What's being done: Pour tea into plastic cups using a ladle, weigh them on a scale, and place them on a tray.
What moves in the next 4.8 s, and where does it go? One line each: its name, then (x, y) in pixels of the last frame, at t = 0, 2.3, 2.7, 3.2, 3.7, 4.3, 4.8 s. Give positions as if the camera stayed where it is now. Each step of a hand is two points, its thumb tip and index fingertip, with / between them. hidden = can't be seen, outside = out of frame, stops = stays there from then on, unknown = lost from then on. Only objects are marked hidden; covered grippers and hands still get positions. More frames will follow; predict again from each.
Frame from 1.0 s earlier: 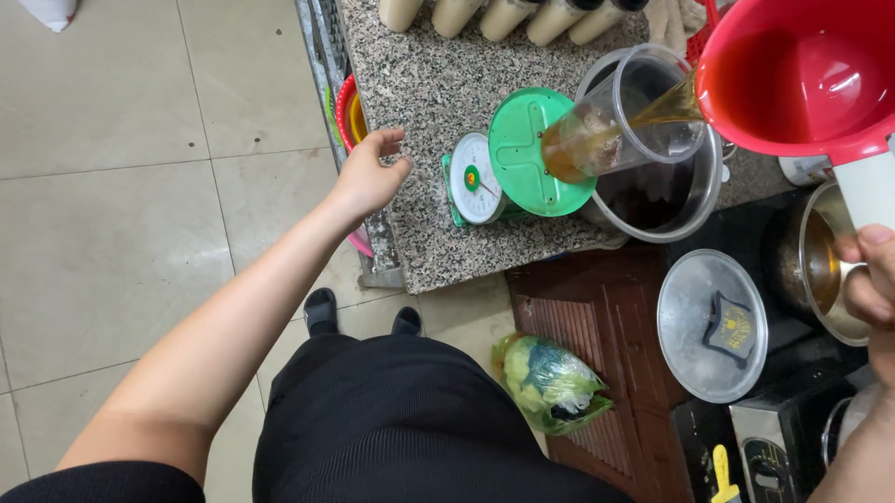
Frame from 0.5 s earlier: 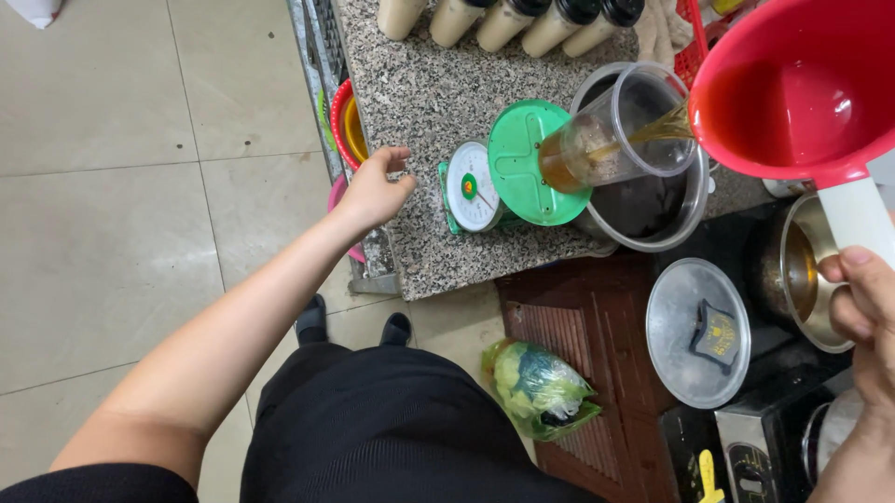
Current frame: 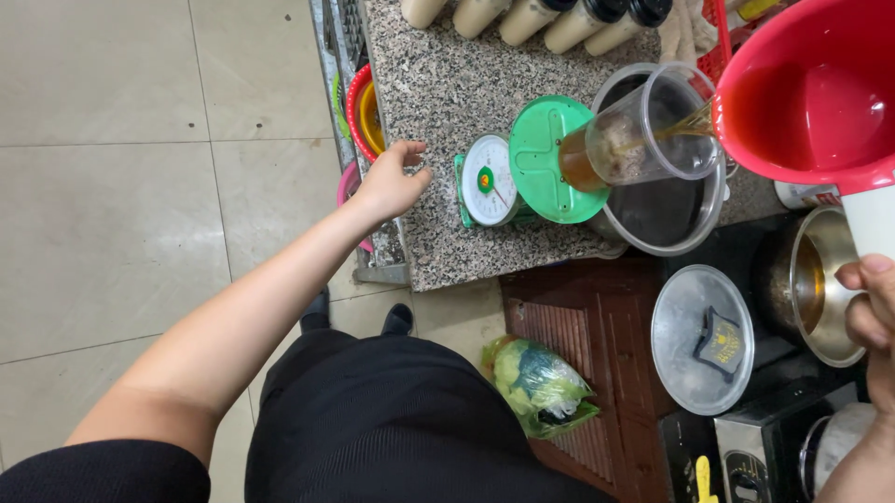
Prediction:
red plastic ladle with white handle: (818, 101) (842, 110) (726, 183) (703, 170) (686, 186) (691, 206) (767, 316)
clear plastic cup of tea: (640, 133) (640, 133) (640, 133) (648, 148) (677, 139) (681, 160) (705, 154)
left hand: (423, 175)/(419, 148) (445, 168)/(443, 140) (560, 121)/(555, 97) (609, 99)/(581, 76) (632, 104)/(602, 78) (637, 107)/(631, 95) (649, 102)/(641, 74)
right hand: (877, 263)/(865, 258) outside/(891, 280) (708, 282)/(728, 256) (646, 273)/(665, 240) (604, 283)/(636, 251) (610, 295)/(652, 265) (697, 333)/(687, 329)

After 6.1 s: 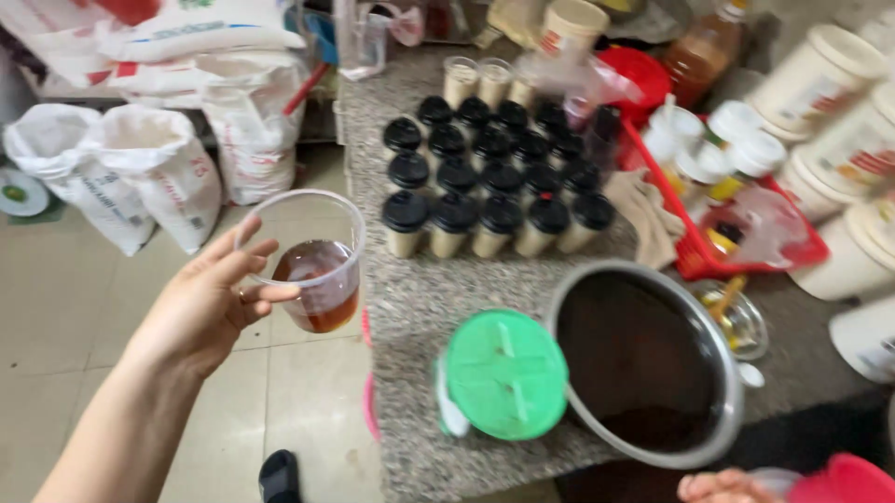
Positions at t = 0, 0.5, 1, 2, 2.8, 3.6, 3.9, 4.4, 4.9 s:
clear plastic cup of tea: (308, 263) (243, 242) (321, 103) (411, 52) outside stops
plastic bag holding a black-lidded cup: hidden (403, 24) (403, 24) (441, 10) outside stops
left hand: (252, 260)/(256, 217) (181, 216)/(198, 193) (279, 39)/(287, 32) outside outside (164, 251)/(145, 271) outside outside unknown
right hand: (748, 461)/(721, 448) (365, 266)/(354, 267) (405, 145)/(394, 143) (475, 57)/(472, 74) (415, 87)/(422, 91) (102, 307)/(119, 316) outside outside unknown

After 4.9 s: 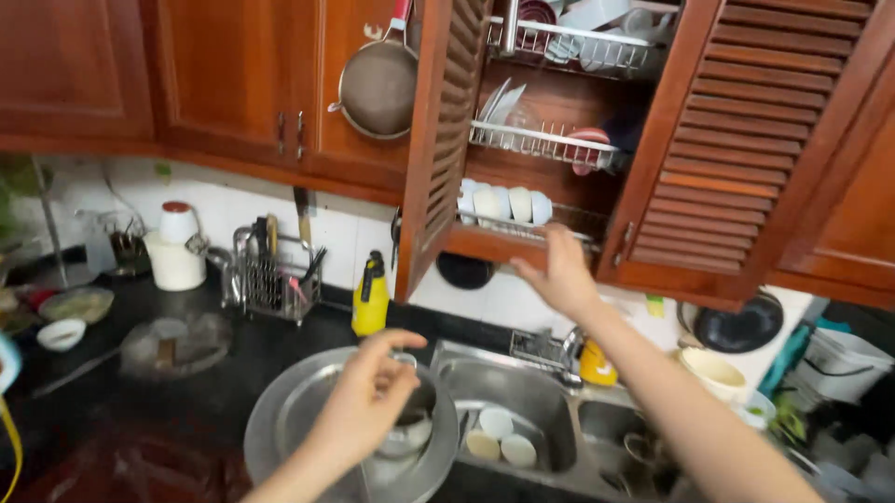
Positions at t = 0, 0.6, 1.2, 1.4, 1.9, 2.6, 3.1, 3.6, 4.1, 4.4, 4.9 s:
stack of clear plastic lids: hidden hidden (164, 218) outside hidden hidden hidden hidden hidden hidden hidden
left hand: (409, 380)/(420, 343) (267, 404)/(288, 369) (86, 364)/(19, 346) outside unknown
right hand: (519, 260)/(538, 226) (400, 44)/(405, 23) (199, 201)/(187, 189) outside unknown

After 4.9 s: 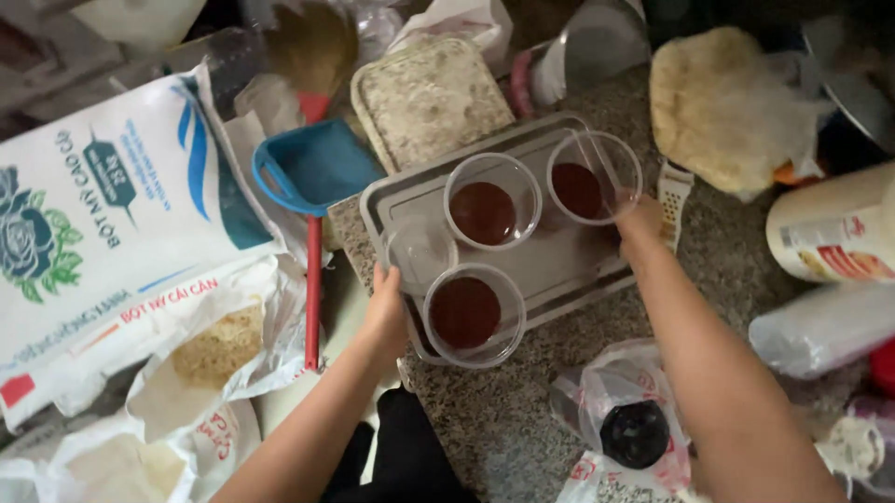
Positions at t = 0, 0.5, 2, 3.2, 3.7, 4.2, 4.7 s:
clear plastic cup of tea: (471, 314) (388, 495) outside outside outside outside outside
clear plastic cup of tea: (491, 204) (391, 314) outside outside outside outside outside
clear plastic cup of tea: (590, 180) (535, 233) outside outside outside outside outside
steel tray: (501, 240) (442, 321) outside outside outside outside outside
stack of clear plastic lids: (421, 253) (332, 353) outside outside outside outside outside
left hand: (393, 261)/(375, 262) (318, 379)/(285, 353) outside outside outside outside outside
right hand: (615, 192)/(611, 200) (587, 203)/(585, 203) outside outside outside outside outside

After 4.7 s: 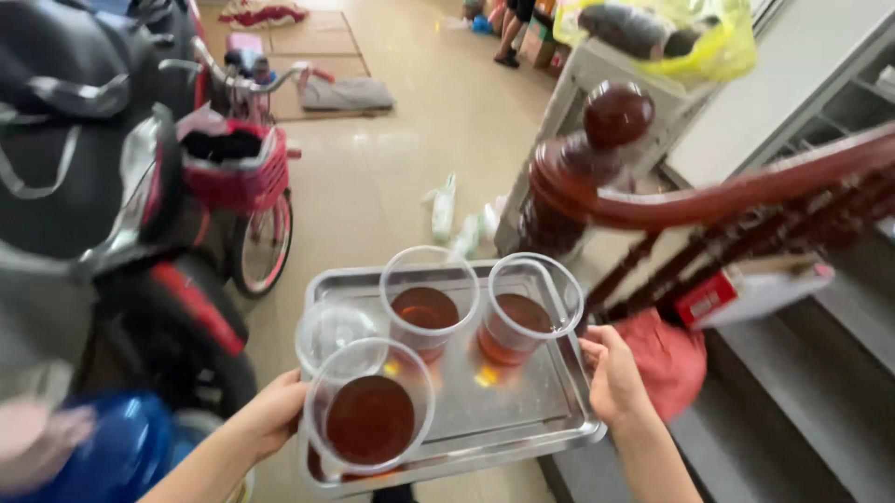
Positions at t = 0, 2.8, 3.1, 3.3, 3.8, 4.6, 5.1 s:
clear plastic cup of tea: (369, 411) (400, 226) (379, 237) (377, 223) (394, 234) (504, 140) (658, 94)
clear plastic cup of tea: (428, 302) (425, 159) (402, 165) (401, 155) (417, 175) (562, 106) (729, 61)
clear plastic cup of tea: (527, 310) (495, 155) (474, 160) (468, 150) (483, 175) (629, 127) (799, 90)
steel tray: (447, 372) (438, 199) (421, 203) (418, 191) (441, 208) (556, 144) (702, 116)
stack of clear plastic lids: (340, 337) (374, 180) (357, 191) (362, 179) (381, 193) (501, 122) (651, 71)
yellow plastic bag with contents: (654, 35) hidden hidden (579, 169) (592, 251) (619, 230) (642, 213)
left hand: (329, 391)/(339, 384) (376, 216)/(381, 217) (366, 229)/(373, 232) (375, 213)/(381, 217) (392, 219)/(398, 231) (484, 149)/(491, 157) (616, 99)/(623, 106)

